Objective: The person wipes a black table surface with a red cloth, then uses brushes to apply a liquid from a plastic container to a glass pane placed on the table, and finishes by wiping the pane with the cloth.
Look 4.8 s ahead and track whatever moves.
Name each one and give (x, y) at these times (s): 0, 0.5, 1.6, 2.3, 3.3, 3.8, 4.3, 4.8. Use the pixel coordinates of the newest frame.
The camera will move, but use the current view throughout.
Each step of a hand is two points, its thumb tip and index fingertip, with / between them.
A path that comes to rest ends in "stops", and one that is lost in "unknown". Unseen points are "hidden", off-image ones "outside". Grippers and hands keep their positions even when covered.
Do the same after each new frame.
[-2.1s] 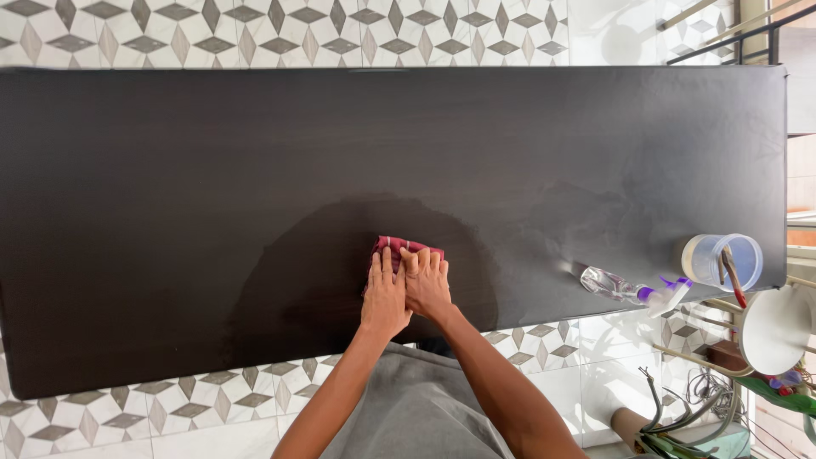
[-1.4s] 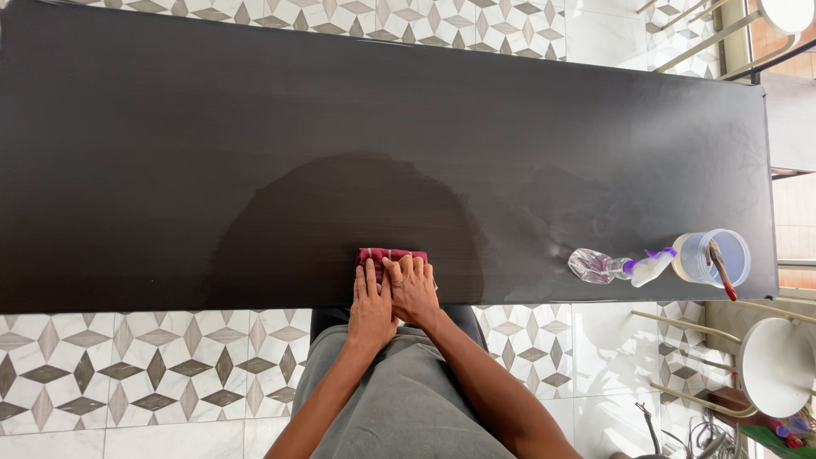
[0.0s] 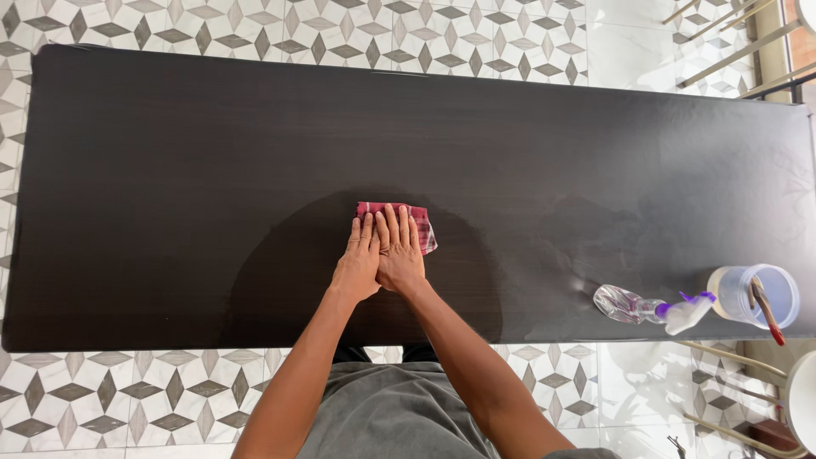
red plaid cloth: (394, 229) (380, 304) (309, 268) (381, 320) (402, 259) (413, 336) (435, 284) (424, 263)
left hand: (376, 277)/(376, 221) (358, 346)/(360, 301) (304, 315)/(290, 265) (383, 304)/(382, 299) (401, 241)/(401, 231) (415, 319)/(414, 312) (440, 264)/(436, 260) (427, 250)/(428, 237)
right hand: (374, 249)/(379, 210) (362, 327)/(365, 292) (297, 286)/(290, 255) (385, 318)/(380, 300) (410, 250)/(408, 238) (422, 332)/(419, 316) (448, 274)/(447, 264) (433, 247)/(434, 242)

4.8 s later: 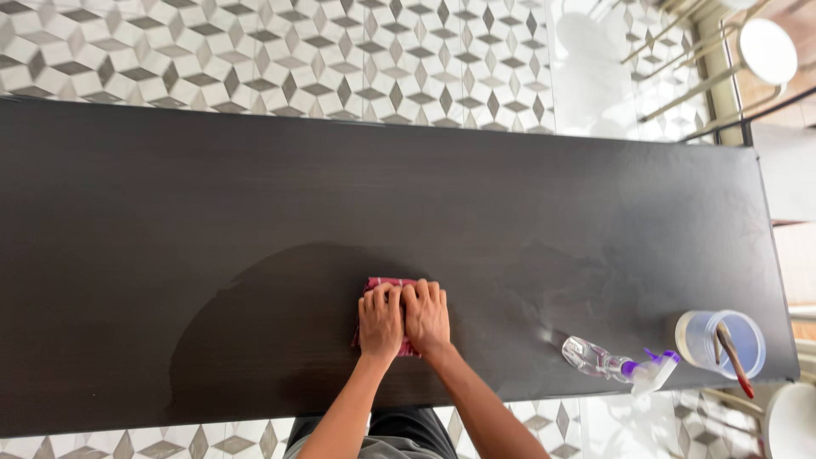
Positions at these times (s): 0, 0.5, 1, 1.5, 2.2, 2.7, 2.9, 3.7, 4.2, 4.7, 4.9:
red plaid cloth: (394, 316) (366, 353) (362, 330) (356, 287) (355, 343) (351, 313) (350, 294) (346, 359) (341, 340) (329, 289) (328, 298)
left hand: (397, 302)/(398, 289) (361, 343)/(359, 334) (358, 317)/(351, 305) (351, 276)/(341, 263) (348, 335)/(342, 317) (346, 300)/(340, 286) (344, 282)/(338, 269) (341, 350)/(335, 330) (337, 328)/(330, 309) (327, 277)/(317, 264) (326, 284)/(316, 269)
right hand: (403, 300)/(404, 294) (367, 340)/(367, 339) (360, 306)/(360, 308) (352, 261)/(351, 262) (351, 322)/(351, 322) (348, 290)/(348, 289) (346, 271)/(347, 271) (342, 339)/(343, 339) (338, 314)/(338, 315) (325, 262)/(326, 264) (326, 271)/(325, 272)

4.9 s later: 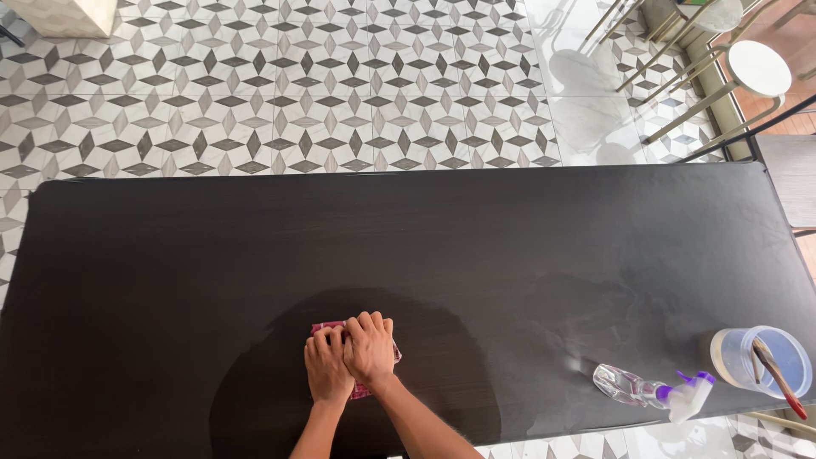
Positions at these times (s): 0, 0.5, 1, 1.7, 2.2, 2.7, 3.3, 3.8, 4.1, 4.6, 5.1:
red plaid cloth: (352, 358) (369, 416) (367, 410) (341, 339) (358, 378) (373, 393) (374, 318) (398, 386) (416, 412) (423, 342) (418, 359)
left hand: (348, 343)/(338, 330) (364, 403)/(356, 388) (364, 403)/(353, 380) (337, 324)/(329, 313) (357, 366)/(346, 351) (371, 386)/(362, 366) (374, 309)/(362, 294) (394, 369)/(388, 358) (414, 402)/(408, 381) (421, 334)/(413, 315) (416, 348)/(408, 332)
right hand: (348, 333)/(347, 333) (363, 394)/(363, 393) (360, 388)/(362, 388) (337, 314)/(337, 315) (355, 356)/(355, 356) (368, 376)/(370, 372) (373, 293)/(372, 294) (397, 367)/(395, 359) (416, 393)/(416, 387) (424, 320)/(424, 317) (418, 339)/(417, 336)

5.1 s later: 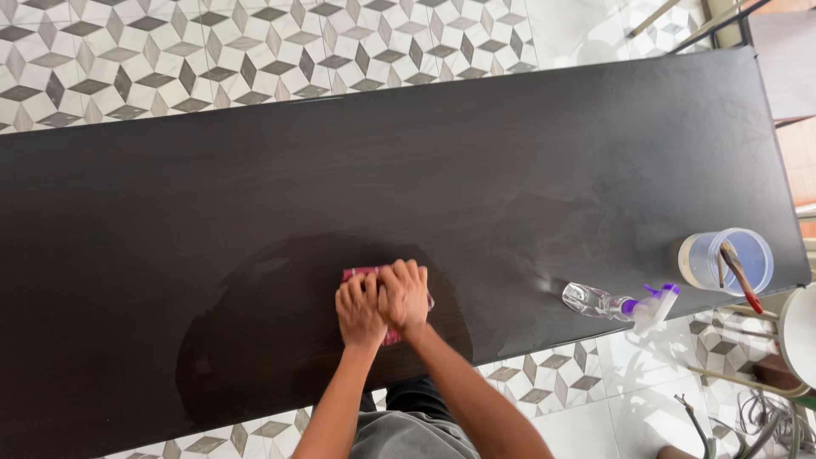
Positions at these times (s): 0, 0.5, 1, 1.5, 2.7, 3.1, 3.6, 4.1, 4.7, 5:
red plaid cloth: (385, 303) (370, 358) (312, 290) (245, 388) (350, 280) (360, 308) (383, 368) (380, 286) (380, 357) (375, 367)
left hand: (384, 292)/(374, 278) (368, 348)/(357, 330) (308, 279)/(294, 266) (255, 378)/(226, 376) (347, 268)/(335, 255) (358, 297)/(344, 282) (378, 362)/(372, 343) (377, 277)/(366, 257) (373, 344)/(363, 327) (368, 358)/(359, 342)
right hand: (383, 285)/(382, 282) (362, 342)/(362, 334) (299, 270)/(300, 268) (229, 382)/(231, 380) (341, 258)/(342, 258) (351, 290)/(351, 286) (376, 357)/(375, 350) (377, 265)/(376, 264) (371, 342)/(370, 335) (365, 355)/(366, 350)

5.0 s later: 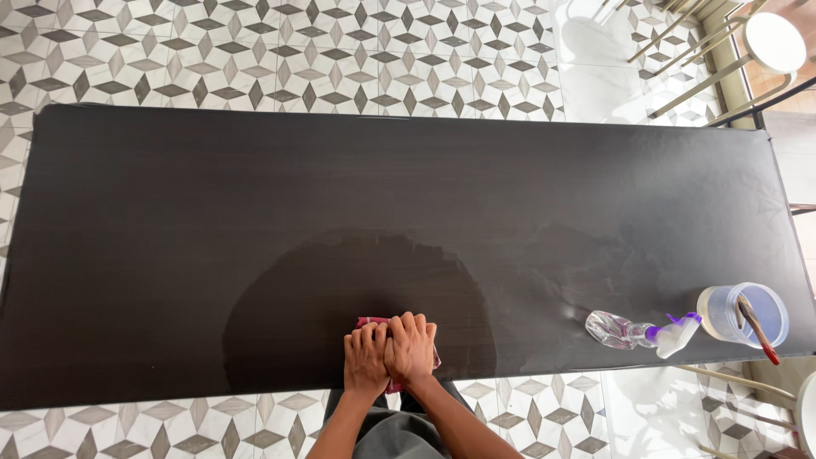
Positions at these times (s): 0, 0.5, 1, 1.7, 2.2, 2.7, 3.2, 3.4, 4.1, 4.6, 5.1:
red plaid cloth: (395, 352) (377, 278) (379, 317) (404, 310) (405, 292) (404, 349) (403, 297) (403, 274) (413, 357) (420, 291) (426, 297)
left hand: (389, 345)/(383, 327) (372, 272)/(365, 254) (376, 311)/(365, 291) (401, 308)/(393, 284) (402, 288)/(394, 267) (399, 345)/(395, 321) (400, 295)/(392, 270) (398, 269)/(393, 250) (409, 352)/(404, 329) (415, 288)/(411, 264) (421, 292)/(416, 271)
right hand: (390, 336)/(391, 332) (372, 258)/(374, 255) (373, 298)/(374, 293) (402, 289)/(403, 284) (403, 272)/(404, 268) (405, 331)/(406, 325) (403, 276)/(404, 271) (403, 250)/(405, 248) (412, 340)/(413, 333) (420, 272)/(420, 268) (427, 276)/(427, 273)

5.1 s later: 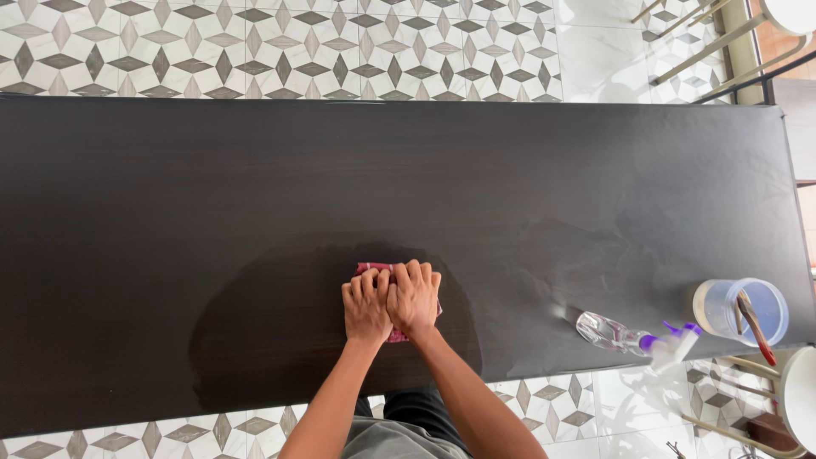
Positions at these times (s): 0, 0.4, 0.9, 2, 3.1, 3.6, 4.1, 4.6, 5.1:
red plaid cloth: (395, 301) (408, 369) (420, 307) (288, 353) (375, 371) (444, 361) (326, 366) (336, 362) (357, 348)
left hand: (392, 293)/(384, 272) (406, 364)/(405, 341) (415, 301)/(413, 277) (286, 347)/(274, 328) (375, 366)/(365, 346) (440, 359)/(441, 336) (323, 366)/(318, 345) (319, 362)/(322, 332) (343, 342)/(346, 331)
right hand: (394, 281)/(394, 277) (409, 358)/(408, 352) (421, 287)/(422, 282) (278, 340)/(278, 332) (372, 363)/(371, 352) (448, 351)/(445, 342) (326, 364)/(327, 353) (464, 352)/(465, 343) (577, 360)/(576, 356)

